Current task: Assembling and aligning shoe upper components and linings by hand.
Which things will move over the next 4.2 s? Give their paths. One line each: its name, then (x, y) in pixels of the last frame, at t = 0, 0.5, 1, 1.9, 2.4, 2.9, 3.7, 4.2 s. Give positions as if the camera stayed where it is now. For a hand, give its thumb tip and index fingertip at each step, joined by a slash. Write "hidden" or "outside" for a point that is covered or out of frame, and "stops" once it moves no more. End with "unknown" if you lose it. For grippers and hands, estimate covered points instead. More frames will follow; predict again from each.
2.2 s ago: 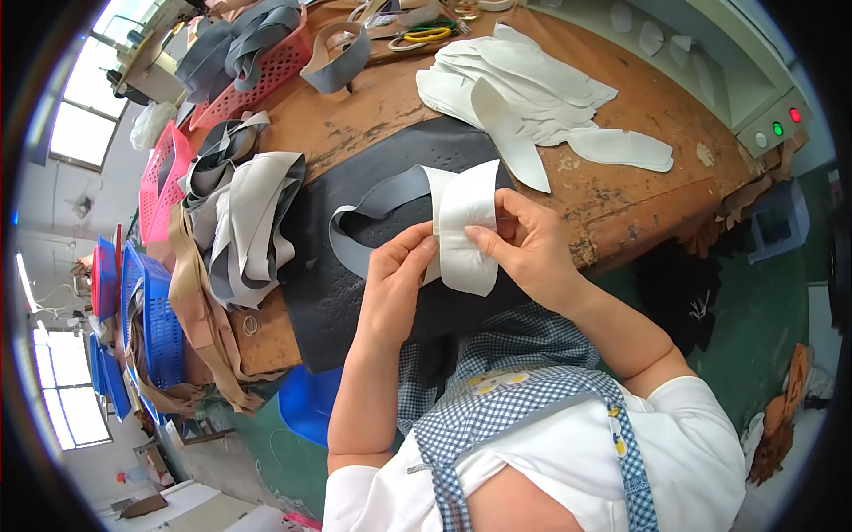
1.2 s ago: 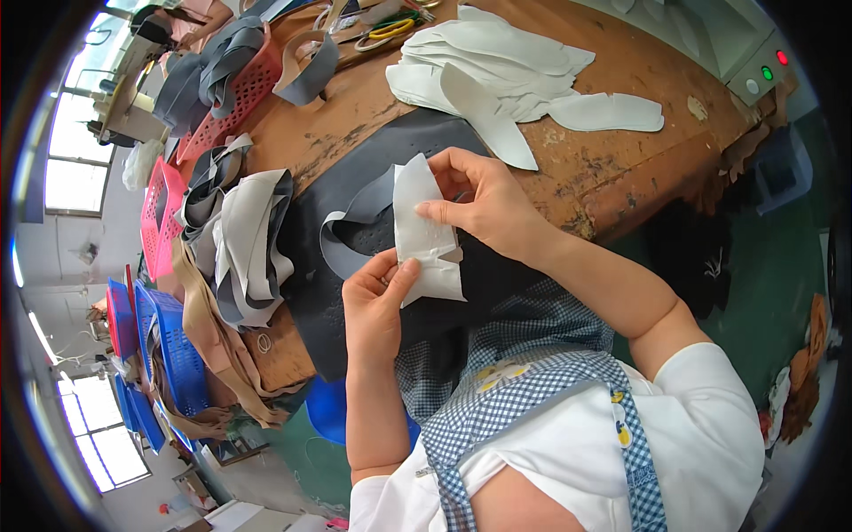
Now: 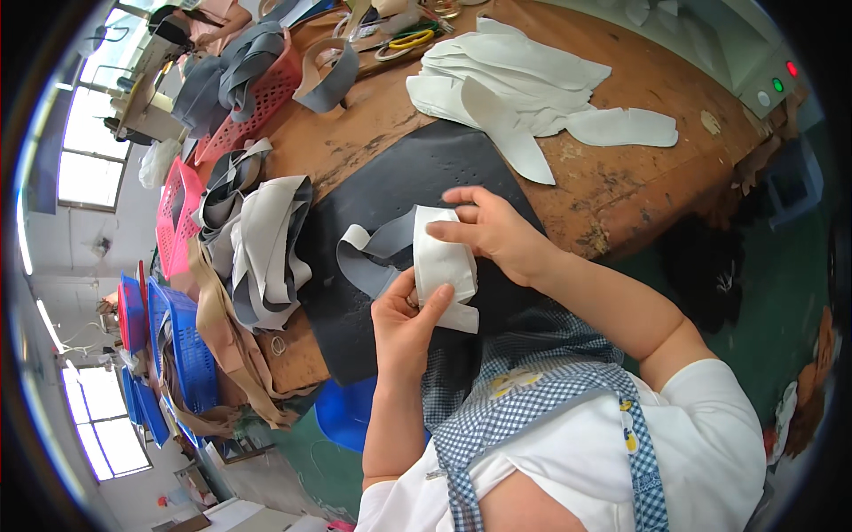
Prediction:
gray shoe upper loop with white backing: (429, 258) (441, 275) (445, 246) (450, 215) (459, 214) (465, 223) (447, 202) (441, 192)
left hand: (450, 288)/(441, 263) (423, 305)/(416, 275) (433, 272)/(434, 275) (456, 249)/(442, 227) (453, 241)/(445, 232) (464, 246)/(459, 221) (470, 244)/(477, 233) (462, 243)/(460, 229)
right hand: (434, 231)/(446, 194) (463, 252)/(430, 202) (491, 291)/(470, 251) (480, 288)/(470, 267) (486, 278)/(471, 264) (492, 282)/(481, 267) (460, 186)/(492, 218) (451, 164)/(473, 199)

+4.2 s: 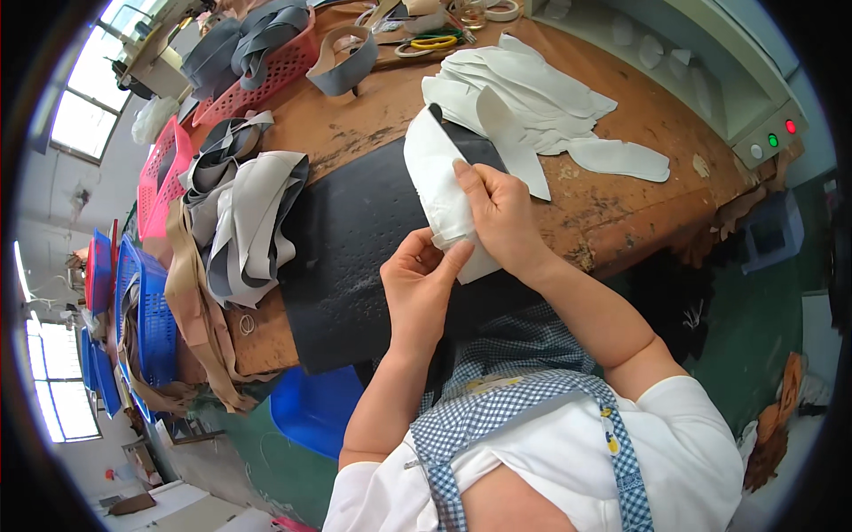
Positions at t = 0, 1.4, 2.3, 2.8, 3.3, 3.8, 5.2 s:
gray shoe upper loop with white backing: (443, 190) (428, 228) (448, 248) (414, 189) (395, 199) (395, 199) (450, 212)
tan lining strip: hidden hidden hidden hidden (183, 283) (341, 290) (453, 276)
left hand: (460, 240)/(458, 228) (423, 233)/(424, 225) (375, 267)/(383, 240) (367, 294)/(334, 241) (187, 324)/(183, 325) (318, 328)/(312, 324) (422, 285)/(430, 263)
right hand: (461, 163)/(474, 201) (455, 237)/(456, 246) (526, 239)/(492, 229) (448, 117)/(422, 105) (485, 135)/(460, 115) (360, 303)/(342, 300) (455, 247)/(433, 230)

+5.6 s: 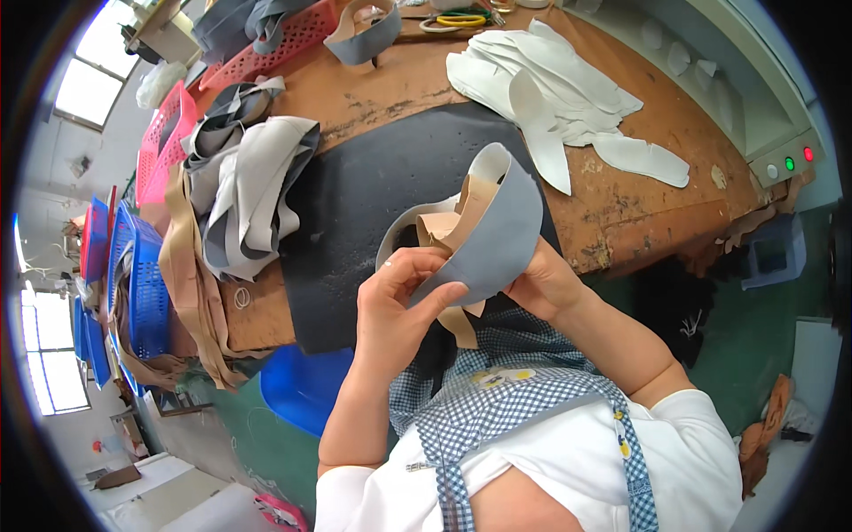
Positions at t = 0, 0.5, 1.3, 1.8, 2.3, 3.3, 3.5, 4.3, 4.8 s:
left hand: (459, 286)/(449, 266) (463, 281)/(454, 265) (460, 273)/(444, 244) (456, 272)/(444, 245) (455, 270)/(443, 243) (455, 274)/(444, 249) stops
right hand: (494, 247)/(474, 227) (501, 240)/(468, 232) (494, 250)/(471, 237) (489, 252)/(474, 237) (490, 252)/(471, 235) (488, 253)/(472, 243) stops

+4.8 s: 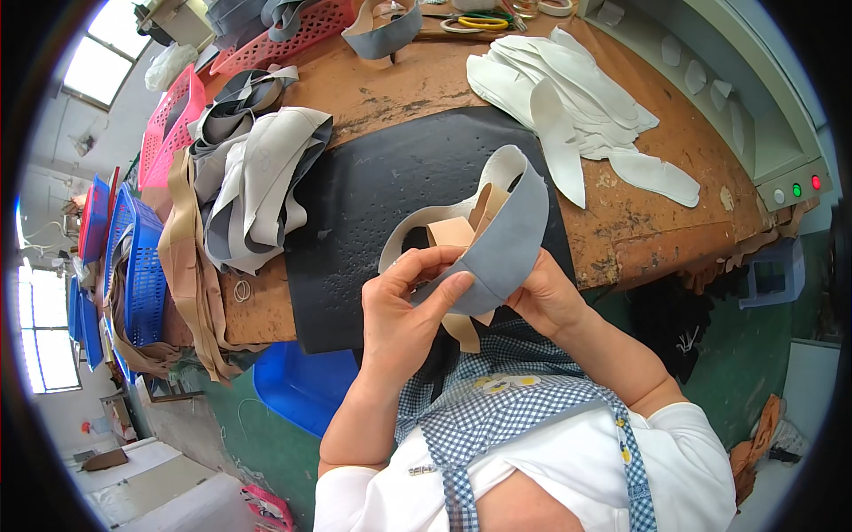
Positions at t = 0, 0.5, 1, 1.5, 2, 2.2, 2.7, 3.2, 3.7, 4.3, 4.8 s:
gray shoe upper loop with white backing: (505, 239) (503, 240) (504, 240) (506, 240) (502, 237) (506, 239) (503, 248) (493, 243) (487, 238) (480, 239) (481, 247)
left hand: (470, 281)/(460, 254) (472, 281)/(459, 256) (469, 280)/(459, 256) (465, 280)/(456, 262) (455, 281)/(447, 273) (458, 283)/(453, 276) (460, 235)/(459, 234) (466, 228)/(463, 235) (467, 303)/(459, 277) (462, 296)/(455, 270) (465, 288)/(459, 269)
right hand: (497, 265)/(482, 250) (496, 264)/(480, 250) (495, 266)/(481, 251) (493, 273)/(482, 253) (526, 270)/(518, 201) (512, 260)/(507, 213) (499, 267)/(488, 235) (501, 265)/(484, 235) (486, 261)/(473, 238) (486, 249)/(475, 225) (477, 260)/(469, 234)

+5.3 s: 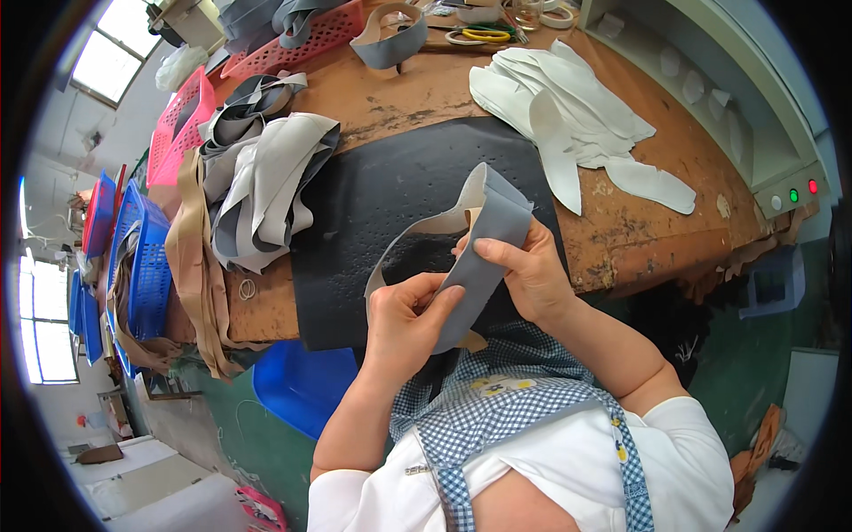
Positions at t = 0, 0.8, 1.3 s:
gray shoe upper loop with white backing: (477, 253) (470, 211) (475, 214)
tan lining strip: (470, 226) (386, 233) (387, 235)
left hand: (459, 291)/(457, 284) (470, 251)/(467, 242) (471, 253)/(468, 246)
right hand: (481, 247)/(474, 226) (492, 208)/(486, 189) (498, 211)/(499, 194)

